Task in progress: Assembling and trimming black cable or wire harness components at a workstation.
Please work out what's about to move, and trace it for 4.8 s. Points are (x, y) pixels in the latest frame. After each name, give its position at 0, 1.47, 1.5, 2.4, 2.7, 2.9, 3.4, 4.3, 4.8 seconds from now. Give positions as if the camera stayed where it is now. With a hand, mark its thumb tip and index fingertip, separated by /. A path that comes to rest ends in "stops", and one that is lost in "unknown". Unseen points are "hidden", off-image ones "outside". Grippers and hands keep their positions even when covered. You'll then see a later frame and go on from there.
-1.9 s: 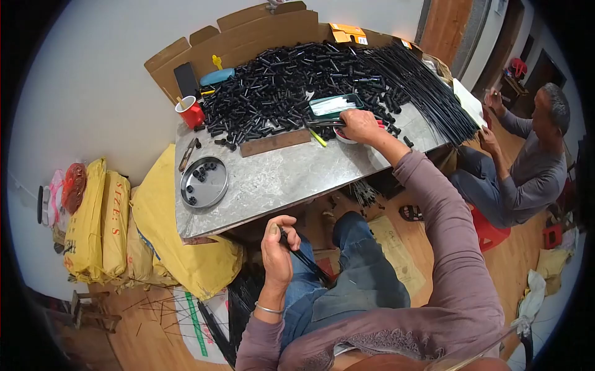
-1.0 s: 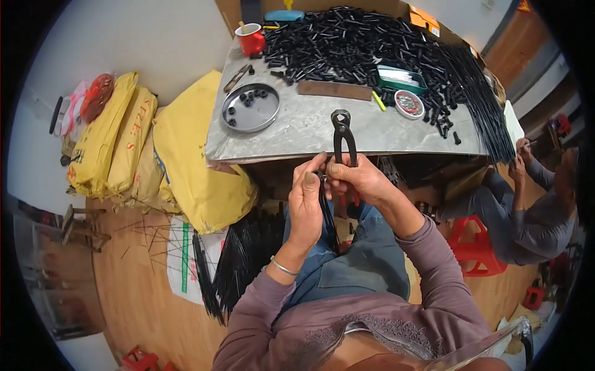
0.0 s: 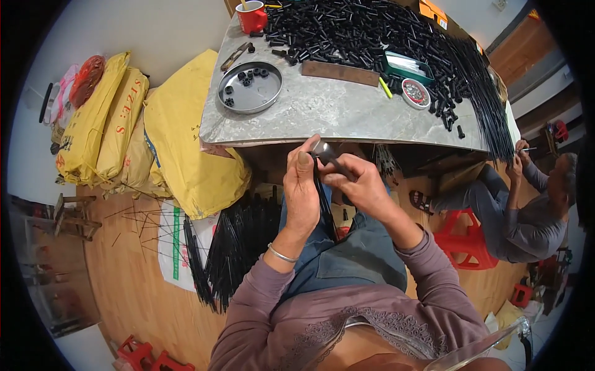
red-handled end-cutting pliers: (340, 169) (416, 85) (415, 86) (377, 124) (350, 149) (349, 147) (332, 151) (337, 157) (340, 170)
assembled bundle of black ribs: (324, 202) (337, 207) (337, 206) (333, 203) (328, 212) (327, 211) (323, 212) stops
left hand: (303, 154)/(315, 140) (308, 154)/(328, 152) (308, 154)/(328, 152) (317, 160)/(329, 155) (313, 171)/(325, 161) (315, 174)/(325, 162) (305, 175)/(316, 161) (301, 173)/(318, 160) (304, 175)/(320, 165)
right hand: (329, 178)/(329, 174) (413, 90)/(417, 90) (413, 91)/(417, 91) (366, 117)/(366, 131) (335, 145)/(335, 165) (330, 149)/(331, 167) (319, 155)/(318, 159) (322, 166)/(322, 178) (319, 176)/(319, 177)

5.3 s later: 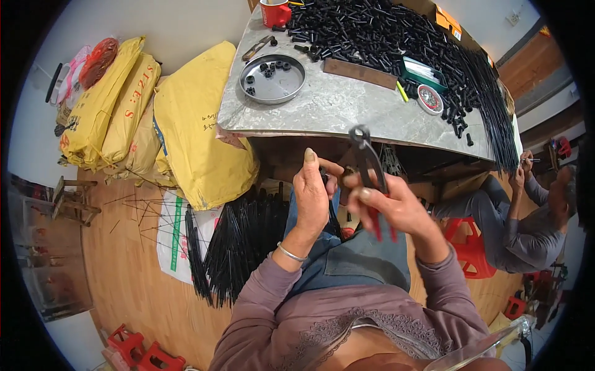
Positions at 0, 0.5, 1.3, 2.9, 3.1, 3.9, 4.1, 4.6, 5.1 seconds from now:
red-handled end-cutting pliers: (372, 178) (384, 224) (382, 192) (387, 109) (392, 104) (397, 111) stops
assembled bundle of black ribs: (331, 211) (345, 210) (347, 216) (180, 173) hidden hidden hidden hidden hidden
left hand: (308, 154)/(338, 167) (333, 156)/(358, 181) (333, 154)/(355, 176) (53, 148)/(66, 124) (199, 164)/(198, 160) (340, 114)/(338, 103) (338, 112)/(333, 98) stops
right hand: (362, 195)/(349, 186) (375, 234)/(364, 237) (394, 201)/(390, 189) (361, 116)/(376, 107) (375, 112)/(390, 105) (484, 111)/(486, 112) (485, 106)/(487, 108) (477, 102)/(481, 110) (474, 100)/(479, 107)

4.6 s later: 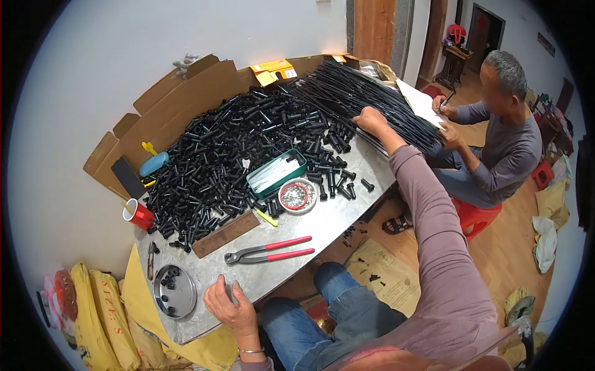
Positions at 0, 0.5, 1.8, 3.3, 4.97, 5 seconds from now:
bunch of thin black ribs: (374, 137) (367, 133) (199, 148) (163, 254) (235, 268) (235, 271)
left hand: (232, 286)/(221, 279) (235, 286)/(222, 278) (225, 241)/(265, 213) (138, 224)/(149, 210) (253, 273)/(256, 264) (253, 274)/(257, 264)
right hand: (352, 121)/(363, 121) (347, 123)/(359, 121) (245, 164)/(260, 154) (247, 310)/(252, 313) (216, 215)/(204, 206) (208, 218)/(197, 216)

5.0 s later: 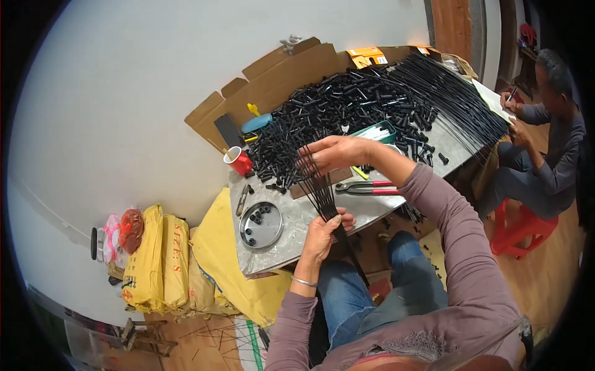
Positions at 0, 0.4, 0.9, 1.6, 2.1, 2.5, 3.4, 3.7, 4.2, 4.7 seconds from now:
thin silver wire: hidden hidden hidden hidden hidden (352, 122) (336, 180) (333, 183) (329, 184) (325, 184)
left hand: (342, 215)/(346, 209) (292, 241)/(289, 227) (320, 367)/(333, 359) (316, 190)/(308, 172) (321, 192)/(328, 185) (322, 189)/(329, 181) (321, 189)/(330, 182) (328, 192)/(335, 184) (334, 192)/(342, 185) (336, 195)/(342, 185)
right hand: (317, 158)/(306, 157) (310, 190)/(302, 197) (320, 223)/(312, 226) (323, 221)/(317, 223) (374, 115)/(378, 114) (366, 127)/(362, 126) (348, 181)/(346, 177) (348, 182)/(345, 177) (346, 182)/(346, 178) (341, 185)/(341, 177)

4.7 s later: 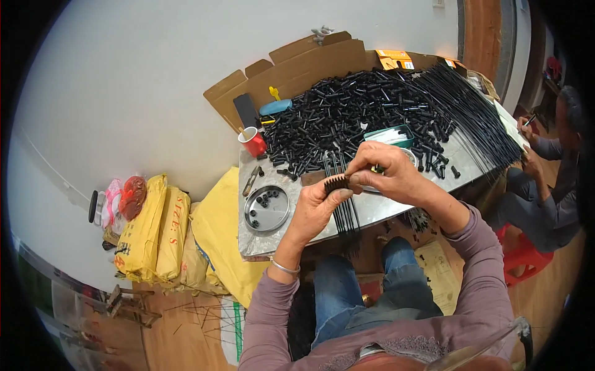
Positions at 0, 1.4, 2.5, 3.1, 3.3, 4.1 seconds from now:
bunch of thin black ribs: (345, 210) (345, 207) (355, 211) (360, 209) (361, 208) hidden
thin silver wire: (338, 177) hidden (338, 170) (357, 166) (357, 162) hidden
thin silver wire: hidden hidden (380, 133) (335, 164) stops
left hand: (348, 190)/(354, 181) (361, 215)/(354, 195) (367, 242)/(346, 204) stops
right hand: (354, 181)/(356, 173) (318, 183)/(329, 174) (390, 125)/(390, 122) (352, 162)/(351, 160) (355, 160)/(352, 159) (350, 156)/(349, 154)

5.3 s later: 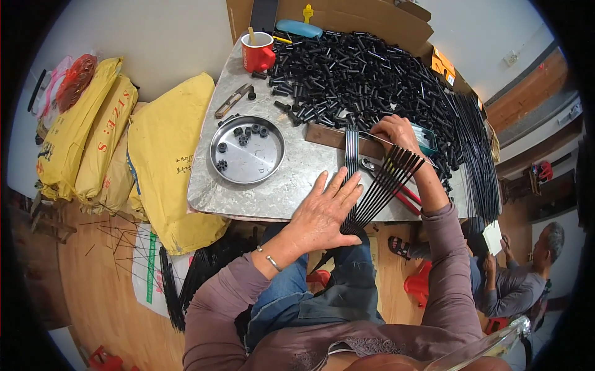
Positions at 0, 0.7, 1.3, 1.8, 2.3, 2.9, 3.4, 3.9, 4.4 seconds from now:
bunch of thin black ribs: hidden (367, 196) (357, 207) (365, 204) (371, 207) (372, 208) hidden hidden hidden
thin silver wire: hidden (398, 151) (380, 171) (396, 171) (406, 167) (406, 165) hidden hidden hidden
thin silver wire: (363, 131) (345, 130) (350, 138) stops
thin silver wire: hidden hidden (401, 130) (347, 133) (348, 132) (353, 134) (362, 134) stops
right hand: (379, 135)/(377, 132) (368, 133)/(367, 131) (410, 134)/(411, 132) (374, 136)/(370, 134) (375, 138)/(369, 135) (372, 135)/(366, 132) (376, 133)/(373, 127) (376, 137)/(374, 134) (371, 134)/(371, 131)

